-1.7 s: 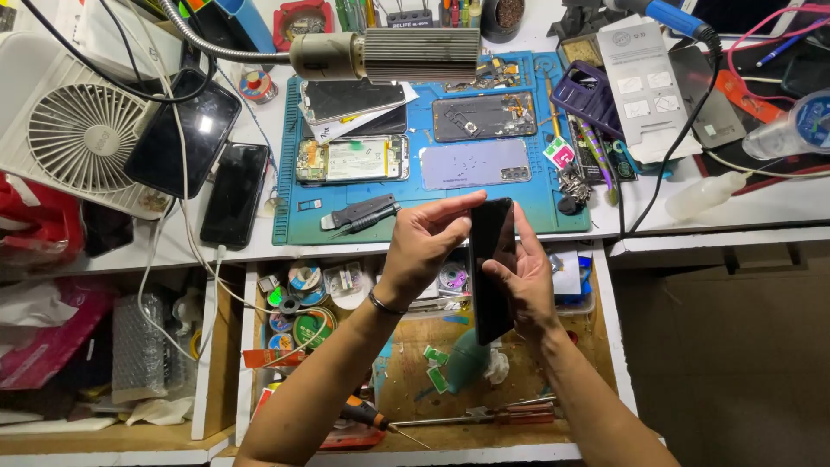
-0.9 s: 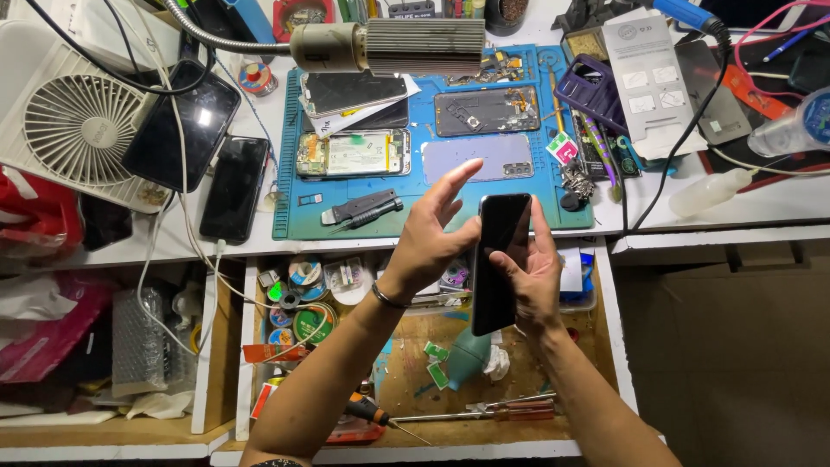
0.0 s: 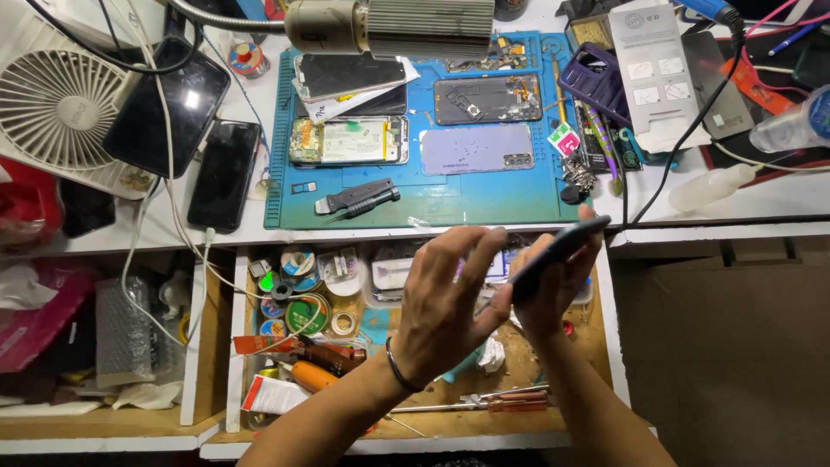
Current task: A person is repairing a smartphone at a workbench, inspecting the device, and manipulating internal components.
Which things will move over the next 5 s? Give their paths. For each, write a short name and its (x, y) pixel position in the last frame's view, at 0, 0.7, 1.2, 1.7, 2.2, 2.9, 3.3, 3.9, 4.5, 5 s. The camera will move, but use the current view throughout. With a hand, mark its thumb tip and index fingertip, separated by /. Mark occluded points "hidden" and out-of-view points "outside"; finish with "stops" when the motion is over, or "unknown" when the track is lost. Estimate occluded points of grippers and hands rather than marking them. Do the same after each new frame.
black smartphone with back cover removed: (558, 258) (557, 255) (532, 255) (535, 253) (546, 259) (529, 232) (537, 235) stops
left hand: (508, 283)/(504, 233) (518, 297)/(522, 296) (495, 299)/(508, 281) (490, 304)/(509, 285) (491, 322)/(514, 294) (471, 263)/(483, 244) (491, 269)/(495, 252) (492, 274)/(496, 257) (488, 278)/(491, 269) (488, 281)/(491, 274)
right hand: (560, 265)/(589, 211) (570, 256)/(548, 241) (533, 229)/(540, 231) (550, 228)/(544, 231) (561, 235)/(549, 243) (529, 232)/(519, 235) (550, 229)/(519, 242) (549, 223)/(517, 241) (544, 225)/(525, 236) (544, 228)/(526, 238)

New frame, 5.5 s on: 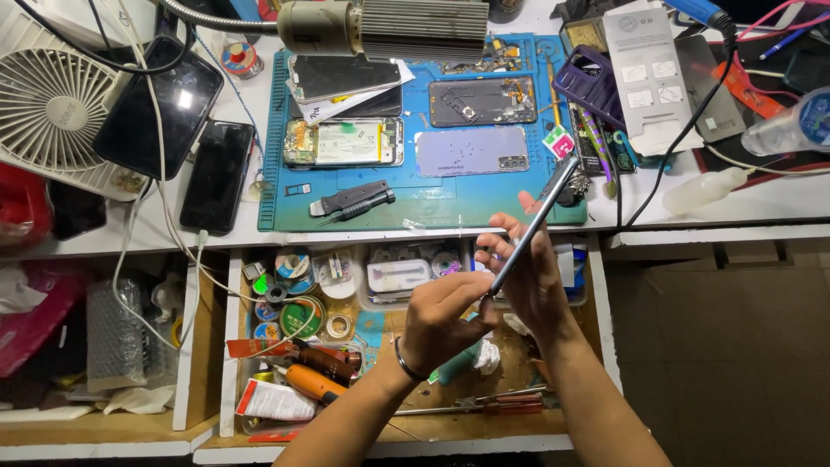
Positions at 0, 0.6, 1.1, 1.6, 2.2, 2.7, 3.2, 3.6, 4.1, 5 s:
black smartphone with back cover removed: (533, 227) (535, 226) (510, 224) (505, 230) (540, 225) (542, 226) (539, 225) (534, 225) (532, 227) (552, 242)
left hand: (493, 289)/(500, 288) (485, 289)/(494, 272) (476, 288)/(489, 259) (472, 286)/(485, 261) (494, 288)/(501, 265) (491, 277)/(502, 269) (487, 277)/(497, 269) (488, 277)/(496, 270) (485, 279)/(497, 271) (514, 313)/(509, 309)
right hand: (540, 234)/(520, 197) (519, 257)/(518, 199) (483, 266)/(517, 193) (474, 277)/(510, 196) (545, 236)/(521, 208) (534, 240)/(530, 215) (527, 239)/(527, 215) (519, 239)/(525, 215) (519, 243)/(523, 217) (562, 276)/(534, 200)

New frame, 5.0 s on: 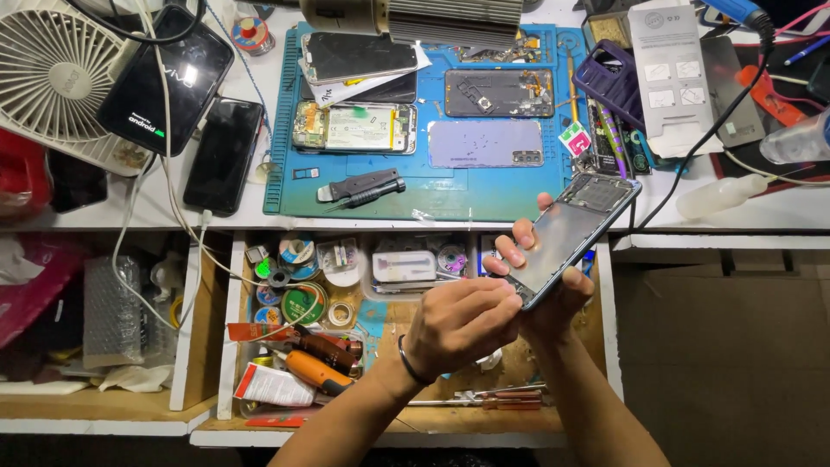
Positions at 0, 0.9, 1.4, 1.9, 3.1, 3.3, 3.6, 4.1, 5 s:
black smartphone with back cover removed: (568, 239) (525, 240) (481, 255) (501, 242) (473, 255) (466, 258) (497, 278) (501, 308) (457, 271)
left hand: (525, 309)/(521, 305) (456, 244)/(467, 226) (437, 266)/(434, 207) (475, 311)/(479, 285) (453, 229)/(467, 186) (444, 232)/(457, 202) (477, 305)/(460, 280) (487, 363)/(518, 366) (418, 293)/(424, 277)
right hand: (575, 274)/(549, 196) (485, 281)/(529, 199) (457, 306)/(482, 210) (493, 266)/(489, 206) (450, 288)/(476, 214) (447, 291)/(476, 217) (451, 325)/(480, 263) (493, 336)/(520, 269) (460, 296)/(472, 236)

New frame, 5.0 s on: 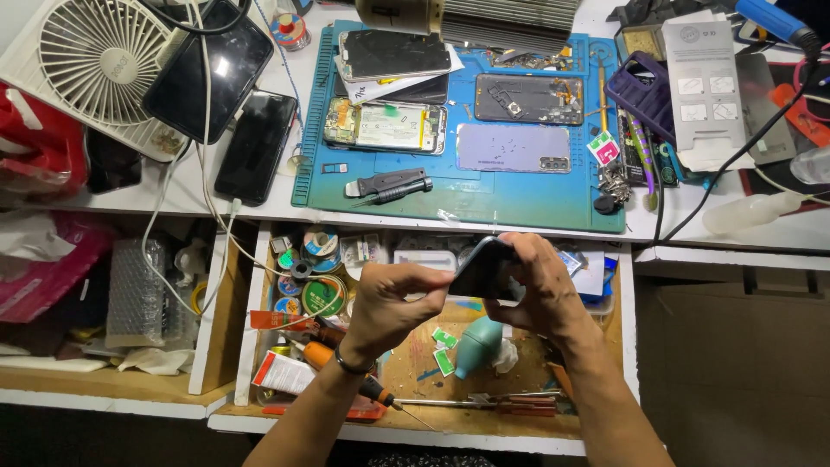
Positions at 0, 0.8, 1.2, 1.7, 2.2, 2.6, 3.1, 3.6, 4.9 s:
black smartphone with back cover removed: (485, 270) (497, 272) (530, 290) (510, 291) (495, 288) (487, 284) (493, 291) (489, 291) (501, 310)
left hand: (446, 290)/(454, 274) (470, 296)/(483, 282) (467, 274)/(447, 209) (448, 260)/(451, 214) (424, 245)/(455, 224) (418, 228)/(445, 211) (433, 202)/(451, 183) (439, 214)/(450, 193) (482, 224)/(477, 236)
right hand: (483, 296)/(500, 237) (479, 290)/(504, 243) (578, 295)/(479, 267) (551, 289)/(460, 279) (539, 282)/(443, 279) (533, 282)/(432, 276) (544, 287)/(436, 288) (522, 277)/(441, 281) (520, 274)/(441, 294)

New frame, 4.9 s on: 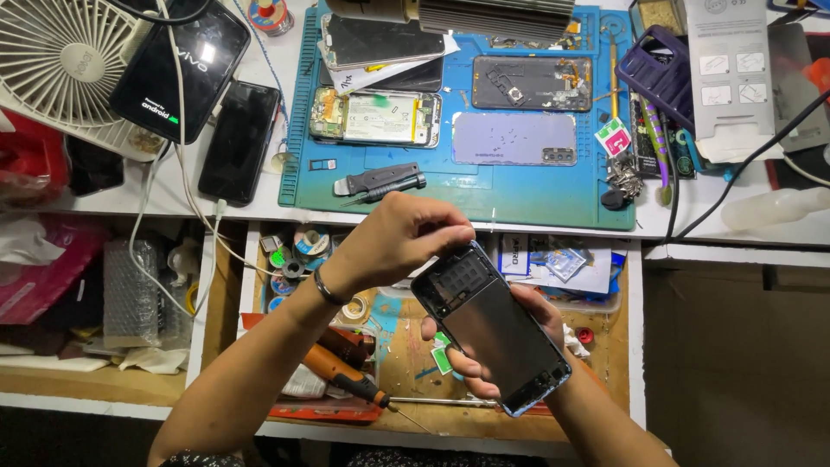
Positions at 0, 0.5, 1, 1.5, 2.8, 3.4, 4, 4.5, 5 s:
left hand: (471, 234)/(466, 247) (466, 232)/(465, 243) (467, 237)/(459, 241) (464, 230)/(460, 244) (467, 248)/(470, 249) (450, 236)/(447, 248) (468, 248)/(475, 246) (439, 243)/(447, 248) (467, 236)/(470, 251)
right hand: (513, 287)/(429, 306) (512, 279)/(432, 303) (505, 272)/(428, 295) (511, 280)/(428, 312) (522, 286)/(433, 306) (512, 281)/(433, 317) (521, 285)/(435, 306) (507, 284)/(428, 328) (521, 285)/(437, 307)

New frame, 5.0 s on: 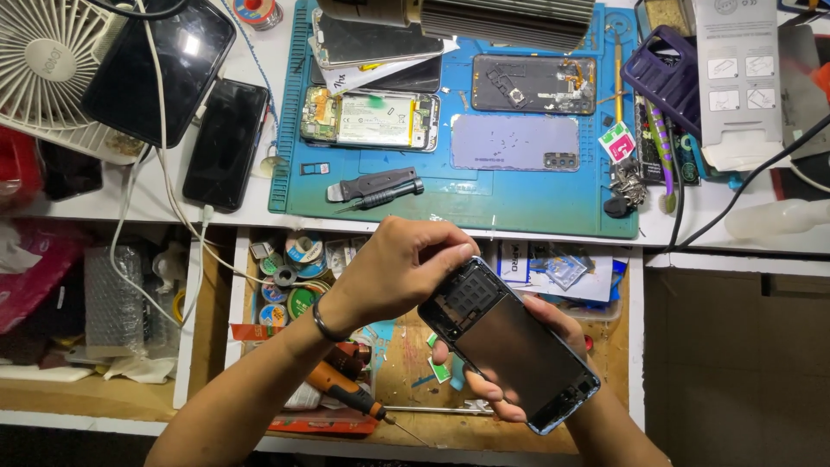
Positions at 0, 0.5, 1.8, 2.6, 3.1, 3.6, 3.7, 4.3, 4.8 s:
black smartphone with back cover removed: (510, 344) (506, 343) (513, 341) (508, 336) (505, 331) stops
left hand: (471, 251)/(473, 265) (466, 268)/(475, 259) (476, 240)/(471, 258) (481, 233)/(474, 253) (478, 227)/(475, 247) (478, 225)/(486, 240) stops
right hand: (526, 300)/(438, 321) (528, 306)/(436, 324) (527, 290)/(441, 311) (526, 287)/(439, 308) (528, 281)/(441, 301) (531, 280)/(441, 291) (533, 279)/(444, 292) (531, 281)/(441, 294) (527, 280)/(439, 297)

